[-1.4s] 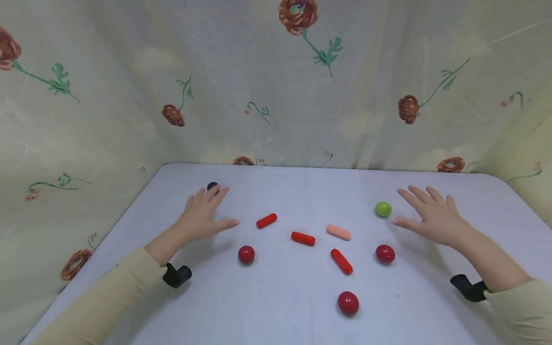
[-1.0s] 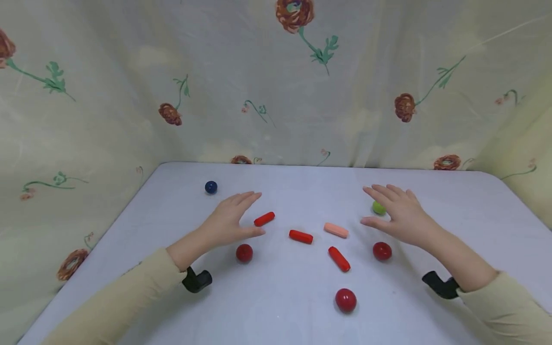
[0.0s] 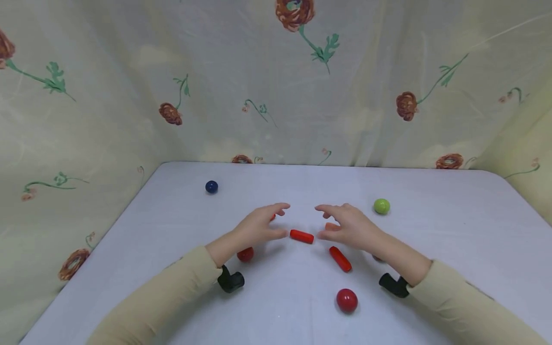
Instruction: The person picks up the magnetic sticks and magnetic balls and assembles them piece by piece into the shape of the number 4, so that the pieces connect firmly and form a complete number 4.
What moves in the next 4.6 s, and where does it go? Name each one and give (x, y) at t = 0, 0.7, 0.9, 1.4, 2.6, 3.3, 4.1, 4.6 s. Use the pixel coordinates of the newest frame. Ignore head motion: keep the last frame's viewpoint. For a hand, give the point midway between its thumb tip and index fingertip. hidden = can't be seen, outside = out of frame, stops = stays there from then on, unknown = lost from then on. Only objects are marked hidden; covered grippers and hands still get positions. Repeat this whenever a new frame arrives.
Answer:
red magnetic ball: (245, 254) (245, 254) (245, 254) (245, 254) (245, 254) (246, 254) (261, 245) (275, 237)
left hand: (294, 217) (300, 228) (300, 229) (300, 231) (270, 232) (259, 249) (272, 241) (286, 233)
right hand: (320, 220) (314, 231) (314, 233) stops

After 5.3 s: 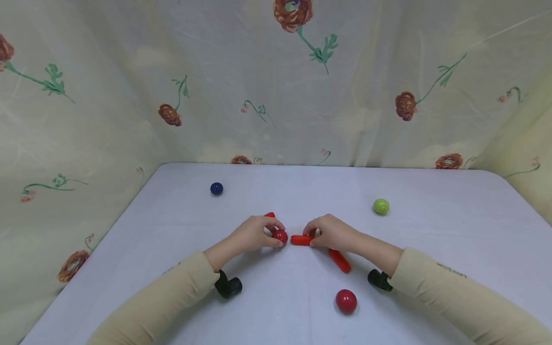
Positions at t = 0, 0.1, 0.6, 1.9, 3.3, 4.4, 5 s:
red magnetic ball: (346, 301) (346, 301) (346, 301) (345, 302) (343, 271) (324, 239) (321, 242)
right hand: (310, 236) (310, 234) (308, 233) (340, 293) (343, 266) (323, 234) (322, 237)

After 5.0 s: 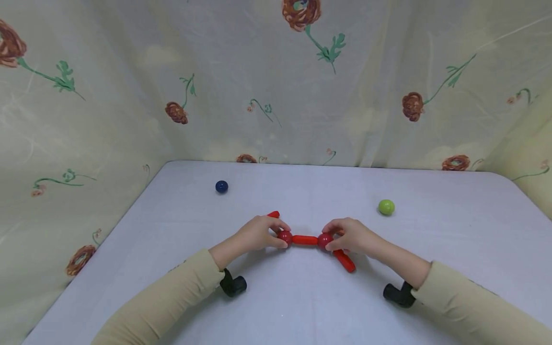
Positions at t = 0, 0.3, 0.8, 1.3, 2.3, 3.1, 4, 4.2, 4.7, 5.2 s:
red magnetic ball: (285, 239) (285, 238) (285, 239) (284, 238) (289, 257) (297, 256) (305, 253) stops
red magnetic ball: (325, 241) (326, 241) (325, 241) (325, 241) (323, 239) (312, 226) (301, 220) stops
red magnetic stick: (344, 261) (344, 261) (344, 261) (344, 261) (344, 261) (344, 260) (343, 258) (343, 257) (342, 258) (333, 257)
left hand: (294, 235) (294, 235) (294, 234) (292, 234) (295, 252) (304, 252) (312, 249) (311, 248) stops
right hand: (326, 236) (326, 236) (326, 236) (326, 236) (324, 233) (341, 249) (342, 253) (342, 254) (345, 256) (338, 253)

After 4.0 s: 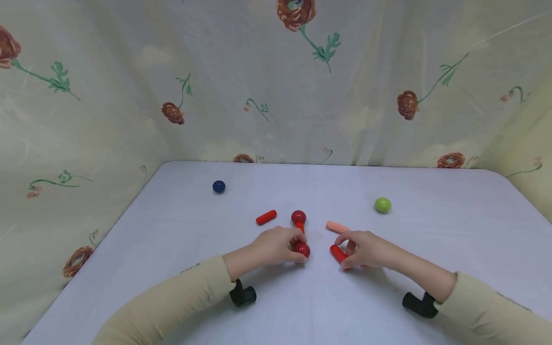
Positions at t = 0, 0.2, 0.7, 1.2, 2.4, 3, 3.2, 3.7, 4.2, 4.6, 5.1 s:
red magnetic stick: (340, 256) (340, 255) (339, 256) (330, 255) (321, 252) stops
red magnetic ball: hidden hidden hidden hidden (383, 251) (383, 251) (383, 251) (384, 249) (383, 249) (378, 250) (363, 250)
right hand: (339, 251) (339, 252) (342, 254) (335, 251) (332, 237) (377, 235) (380, 237) (381, 241) (379, 243) (374, 244) (359, 245)

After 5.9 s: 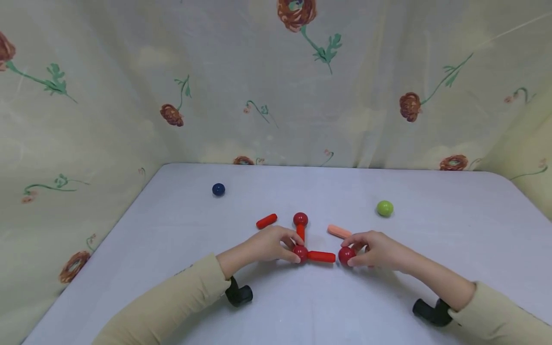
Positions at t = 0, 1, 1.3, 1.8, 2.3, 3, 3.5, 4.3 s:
right hand: (345, 251) (343, 253) (344, 253) (350, 241) (346, 224) (336, 227) (337, 229) (340, 230)

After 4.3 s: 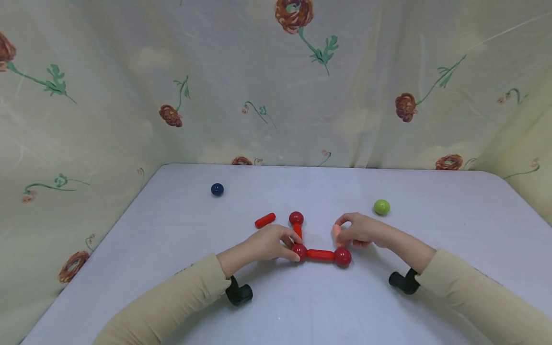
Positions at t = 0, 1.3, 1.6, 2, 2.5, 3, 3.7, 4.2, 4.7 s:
green magnetic ball: (381, 207) (381, 207) (381, 207) (381, 207) (381, 207) (380, 207) (380, 208) (375, 210) (361, 217)
left hand: (305, 247) (305, 247) (305, 247) (306, 247) (306, 247) (306, 246) (327, 242) (343, 248) (343, 250)
right hand: (338, 229) (339, 232) (339, 232) (340, 233) (340, 232) (357, 205) (379, 201) (374, 203) (361, 210)

